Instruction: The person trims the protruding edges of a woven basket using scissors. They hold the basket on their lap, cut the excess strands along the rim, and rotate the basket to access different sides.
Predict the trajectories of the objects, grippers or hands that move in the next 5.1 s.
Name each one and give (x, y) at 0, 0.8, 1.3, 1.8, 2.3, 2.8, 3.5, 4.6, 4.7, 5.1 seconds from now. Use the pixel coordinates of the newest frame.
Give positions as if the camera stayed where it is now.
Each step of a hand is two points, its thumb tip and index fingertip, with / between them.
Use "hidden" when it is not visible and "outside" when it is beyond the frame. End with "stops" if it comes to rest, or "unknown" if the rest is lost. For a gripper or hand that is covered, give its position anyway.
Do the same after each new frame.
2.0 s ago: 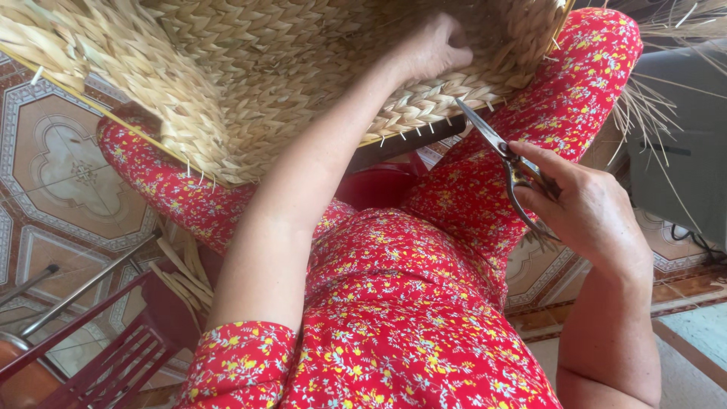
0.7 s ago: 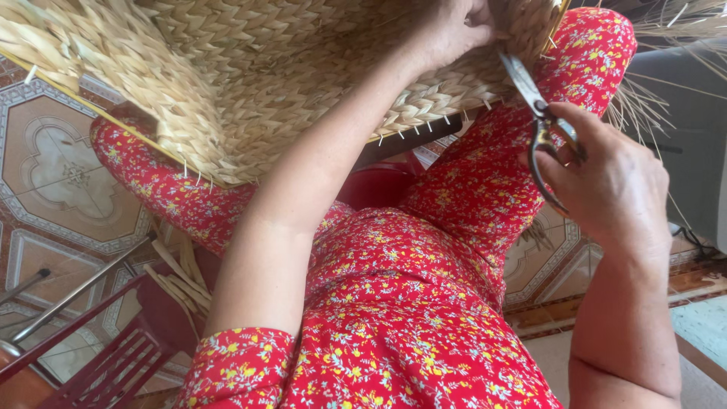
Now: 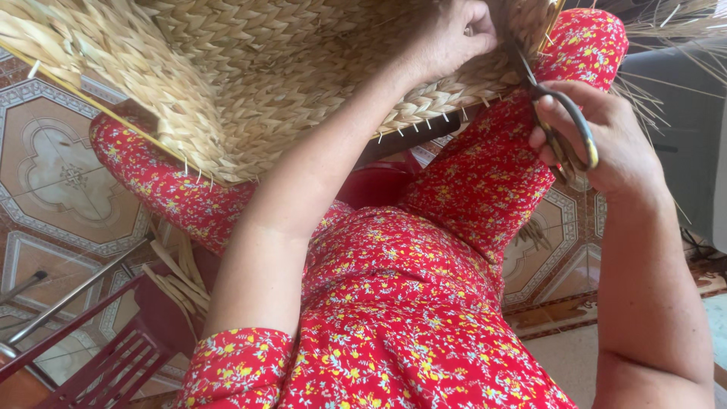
woven straw basket: (295, 62) (293, 68) (294, 69) (297, 72) (296, 74) (301, 71) (313, 74) (323, 73) (319, 74) (312, 77)
metal scissors: (537, 93) (537, 149) (529, 157) (512, 146) (470, 129) (442, 118) (441, 115) (463, 116) (456, 114) (450, 130)
left hand: (489, 41)/(479, 42) (469, 92)/(458, 85) (466, 102)/(457, 99) (487, 63)/(478, 63) (367, 125)/(378, 111) (364, 83)/(382, 89) (360, 91)/(352, 92) (400, 71)/(396, 76) (401, 72)/(397, 74) (375, 23)/(372, 30)
right hand: (545, 102)/(535, 94) (543, 200)/(551, 148) (538, 207)/(543, 154) (511, 192)/(522, 142) (486, 167)/(479, 117) (460, 148)/(450, 108) (456, 144)/(447, 100) (478, 151)/(473, 102) (474, 150)/(467, 101) (472, 169)/(457, 118)

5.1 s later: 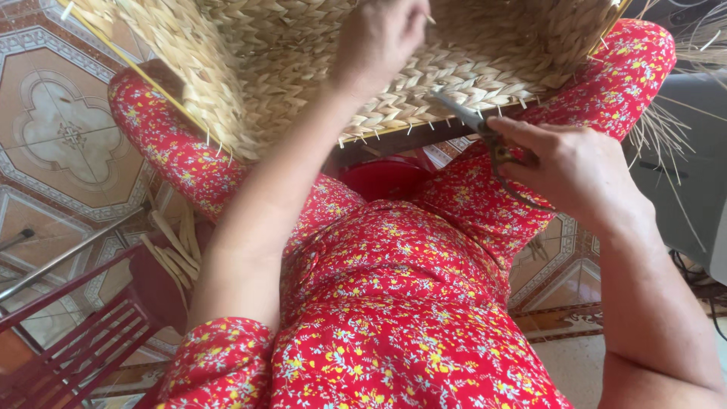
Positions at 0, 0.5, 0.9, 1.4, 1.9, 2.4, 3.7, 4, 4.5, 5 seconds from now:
woven straw basket: (354, 57) (375, 48) (397, 36) (401, 26) (400, 27) (398, 28) (393, 31) (393, 33) (394, 36) (393, 40)
metal scissors: (486, 130) (513, 130) (505, 129) (407, 89) (369, 78) (360, 78) (466, 90) (460, 89) (410, 107) (437, 99)
left hand: (428, 12)/(424, 19) (383, 128)/(407, 85) (368, 96)/(376, 62) (327, 36)/(321, 41) (320, 33)/(313, 33) (321, 30)/(315, 34) (345, 64)/(336, 66) (345, 63)/(333, 64) (342, 53)/(337, 54) (351, 54)/(345, 56)
right hand: (502, 171)/(495, 119) (527, 174)/(528, 121) (511, 169)/(515, 119) (410, 131)/(409, 74) (382, 114)/(375, 65) (369, 109)/(361, 63) (466, 131)/(478, 81) (460, 134)/(471, 84) (428, 143)/(416, 94) (454, 137)/(446, 85)

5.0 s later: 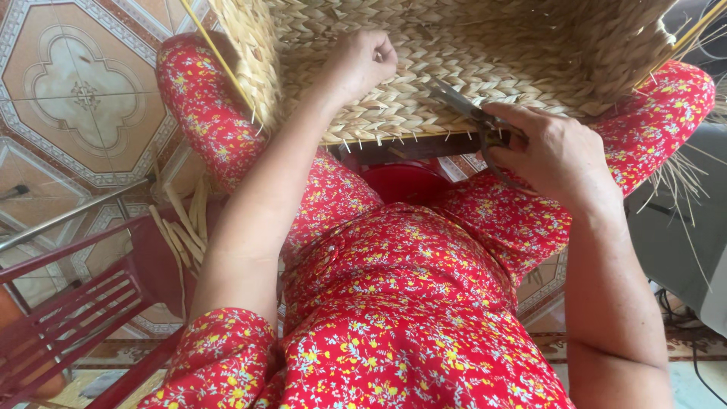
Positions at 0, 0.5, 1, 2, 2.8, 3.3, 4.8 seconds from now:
metal scissors: (478, 116) (476, 112) (463, 98) (456, 72) (455, 69) (444, 73) (469, 83)
left hand: (394, 61)/(388, 62) (399, 67)/(391, 70) (398, 64)/(392, 68) (397, 135)/(381, 110) (395, 126)/(385, 102) (396, 126)/(390, 99) (363, 107)/(382, 94)
right hand: (489, 154)/(489, 104) (485, 145)/(483, 97) (473, 125)/(466, 86) (464, 87)/(448, 61) (464, 82)/(446, 57) (459, 91)/(436, 63) (483, 108)/(468, 71)

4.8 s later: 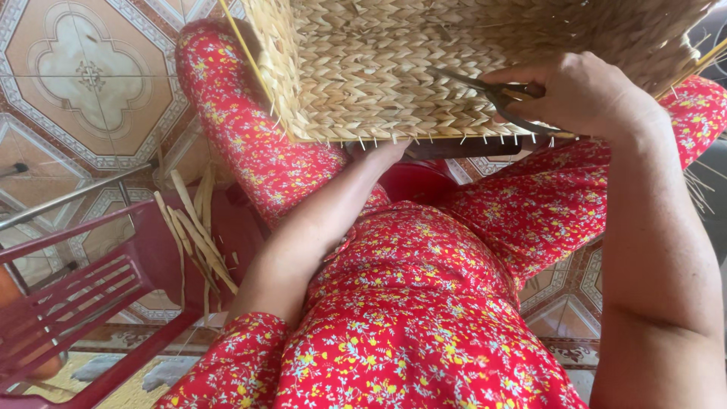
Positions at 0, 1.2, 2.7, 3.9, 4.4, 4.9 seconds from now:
woven straw basket: (457, 55) (461, 51) (464, 48) (454, 21) (457, 31) (459, 44)
metal scissors: (491, 90) (481, 158) (466, 151) outside (506, 157) (498, 147)
left hand: (376, 107)/(396, 94) (413, 107)/(417, 96) (427, 122)/(422, 109) outside unknown
right hand: (504, 116)/(490, 78) (472, 189)/(495, 144) (459, 164)/(471, 139) (715, 35)/outside (493, 165)/(500, 141) (488, 159)/(489, 141)

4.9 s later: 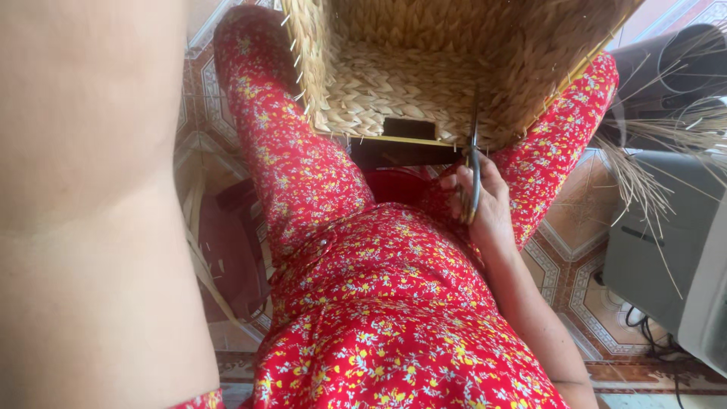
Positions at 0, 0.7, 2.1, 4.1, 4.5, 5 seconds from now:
woven straw basket: (437, 55) (432, 44) (450, 41) hidden (451, 44) (449, 39)
metal scissors: (473, 157) (458, 143) (434, 117) (426, 75) (465, 126) (455, 121)
left hand: (406, 99)/outside (362, 128)/(369, 87) (375, 25)/(375, 21) unknown
right hand: (464, 167)/(464, 151) (452, 176)/(467, 144) (441, 147)/(442, 103) (421, 93)/(429, 58) (467, 158)/(473, 114) (461, 154)/(466, 112)

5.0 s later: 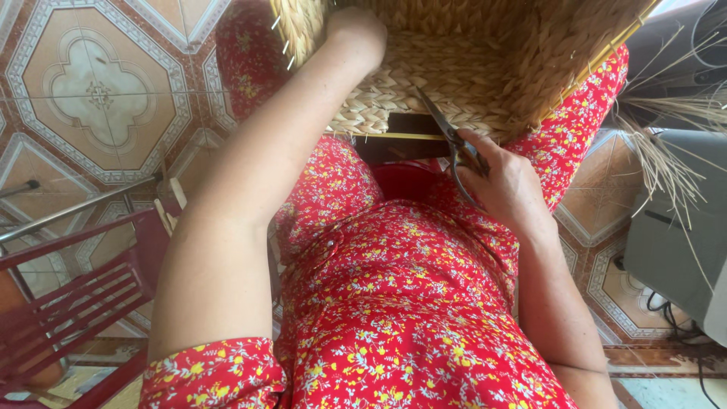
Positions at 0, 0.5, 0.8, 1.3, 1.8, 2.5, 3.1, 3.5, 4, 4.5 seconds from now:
woven straw basket: (449, 48) (449, 48) (449, 49) (451, 52) (448, 54) (434, 57) (432, 61) (430, 65) (437, 70) (447, 73)
metal scissors: (453, 139) (452, 139) (452, 139) (451, 138) (450, 139) (452, 142) (453, 143) (481, 148) (476, 151) (459, 151)
left hand: (362, 46)/(363, 36) (379, 14)/(379, 18) (378, 30)/(382, 29) (387, 66)/(387, 42) (380, 50)/(378, 28) (369, 48)/(367, 31) (370, 46)/(369, 32) (399, 67)/(400, 56) (436, 94)/(435, 89) (429, 65)/(431, 67)
right hand: (460, 172)/(465, 130) (459, 173)/(465, 131) (458, 172)/(464, 130) (457, 171)/(462, 129) (456, 173)/(462, 129) (457, 174)/(464, 132) (458, 175)/(463, 134) (480, 186)/(493, 141) (477, 188)/(492, 144) (461, 181)/(468, 138)

